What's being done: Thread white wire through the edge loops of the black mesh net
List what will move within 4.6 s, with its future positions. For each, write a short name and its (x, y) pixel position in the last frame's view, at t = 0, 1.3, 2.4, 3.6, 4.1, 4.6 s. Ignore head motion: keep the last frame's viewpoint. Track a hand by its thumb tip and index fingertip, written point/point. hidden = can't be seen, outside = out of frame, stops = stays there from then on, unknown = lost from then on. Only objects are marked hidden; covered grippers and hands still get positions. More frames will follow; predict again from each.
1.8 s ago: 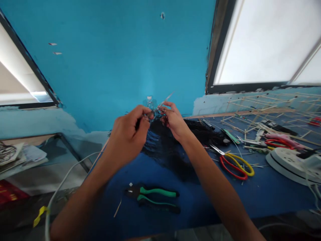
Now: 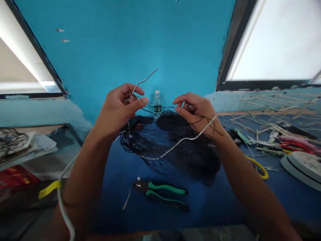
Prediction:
black mesh net: (153, 144) (161, 148) (150, 135) (148, 142) (146, 143) (148, 156)
bent white wire: (153, 159) (165, 166) (142, 147) (140, 152) (147, 155) (151, 170)
left hand: (148, 101)/(144, 95) (164, 102)/(165, 109) (137, 95)/(135, 98) (139, 99)/(138, 101) (142, 97)/(142, 100) (154, 101)/(154, 104)
right hand: (177, 110)/(172, 106) (167, 103)/(166, 101) (191, 105)/(192, 101) (180, 109)/(171, 110) (171, 120)/(158, 112) (165, 138)/(162, 129)

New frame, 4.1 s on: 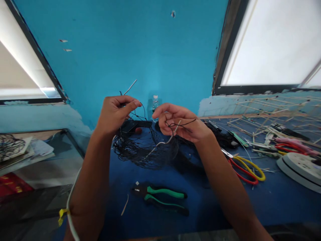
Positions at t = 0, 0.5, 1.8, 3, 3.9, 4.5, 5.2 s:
black mesh net: (144, 146) (146, 159) (145, 153) (159, 145) (162, 136) (154, 144) (158, 142)
bent white wire: (145, 158) (149, 173) (145, 177) (147, 146) (158, 147) (147, 156) (149, 152)
left hand: (140, 102)/(141, 105) (152, 106)/(152, 108) (149, 111)/(146, 116) (153, 121)/(153, 112) (146, 112)/(148, 94) (148, 103)/(146, 97) (161, 112)/(154, 103)
right hand: (167, 124)/(155, 117) (162, 141)/(159, 132) (153, 129)/(151, 122) (160, 121)/(157, 121) (180, 102)/(178, 104) (161, 116)/(161, 119) (165, 110)/(168, 115)

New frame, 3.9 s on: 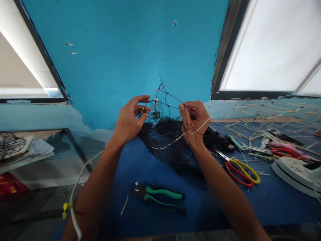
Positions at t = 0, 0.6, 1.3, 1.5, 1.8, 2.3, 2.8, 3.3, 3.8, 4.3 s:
black mesh net: (163, 137) (155, 144) (158, 144) (160, 143) (160, 153) (153, 161) (149, 174) (155, 168) (152, 169) (151, 174)
bent white wire: (158, 148) (148, 156) (150, 153) (151, 153) (164, 140) (150, 157) (145, 176) (151, 146) (146, 147) (150, 149)
left hand: (148, 114)/(150, 98) (151, 106)/(148, 100) (162, 115)/(155, 106) (158, 110)/(150, 96) (170, 121)/(161, 111) (155, 142)/(155, 137) (148, 155)/(145, 149) (149, 157)/(147, 155) (151, 158)/(148, 158) (150, 160)/(147, 161)
right hand: (180, 106)/(178, 108) (162, 118)/(162, 122) (166, 113)/(168, 118) (167, 112)/(169, 117) (166, 118)/(163, 120) (161, 134)/(159, 135) (151, 157)/(151, 158) (155, 150)/(152, 144) (153, 148)/(145, 150) (148, 135)/(145, 151)

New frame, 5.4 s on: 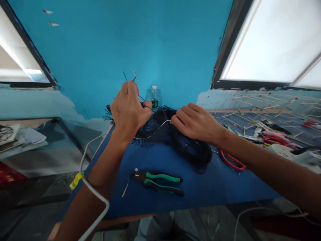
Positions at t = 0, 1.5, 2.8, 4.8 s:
black mesh net: (153, 129) (150, 134) (137, 137) (152, 82)
bent white wire: (150, 136) (137, 148) (147, 148) (144, 64)
left hand: (142, 104)/(139, 97) (160, 106)/(149, 96) (157, 108)/(142, 101) (126, 64)/(128, 80)
right hand: (173, 119)/(181, 129) (152, 112)/(149, 105) (163, 125)/(154, 106) (212, 67)/(191, 71)

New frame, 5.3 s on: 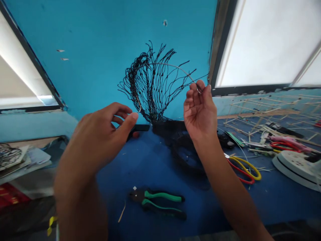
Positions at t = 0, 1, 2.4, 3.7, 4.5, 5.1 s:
black mesh net: (150, 86) (158, 83) (130, 91) (136, 93) (116, 96) (130, 92)
bent white wire: (143, 67) (147, 64) (117, 81) (127, 79) (105, 83) (119, 79)
left hand: (139, 116)/(133, 117) (147, 106)/(141, 110) (162, 106)/(152, 106) (173, 117)/(165, 107) (158, 111)/(150, 105) (169, 114)/(165, 112)
right hand: (208, 86)/(191, 81) (211, 86)/(199, 78) (175, 106)/(163, 95) (189, 96)/(178, 93) (179, 102)/(166, 99) (192, 96)/(177, 89)

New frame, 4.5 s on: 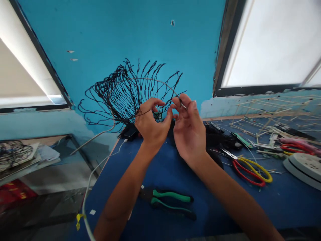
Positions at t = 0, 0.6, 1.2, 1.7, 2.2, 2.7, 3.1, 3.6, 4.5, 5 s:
black mesh net: (130, 94) (144, 90) (144, 93) (163, 86) (170, 108) (165, 100) (164, 100) (166, 102) (151, 98) (150, 90)
bent white wire: (123, 80) (134, 77) (136, 81) (154, 73) (165, 100) (158, 87) (157, 85) (157, 94) (149, 89) (145, 77)
left hand: (169, 109)/(162, 103) (181, 113)/(179, 110) (173, 110)/(174, 110) (178, 114)/(176, 119) (162, 121)/(160, 124) (156, 96)/(157, 100) (156, 95)/(154, 101) (174, 117)/(173, 122) (175, 121)/(177, 124) (173, 119)/(174, 125)
right hand: (195, 100)/(181, 97) (207, 94)/(191, 88) (206, 91)/(189, 87) (207, 93)/(193, 84) (187, 117)/(181, 109) (192, 88)/(182, 85) (189, 93)/(180, 90) (194, 93)/(182, 93) (197, 93)/(193, 99) (200, 91)/(195, 95)

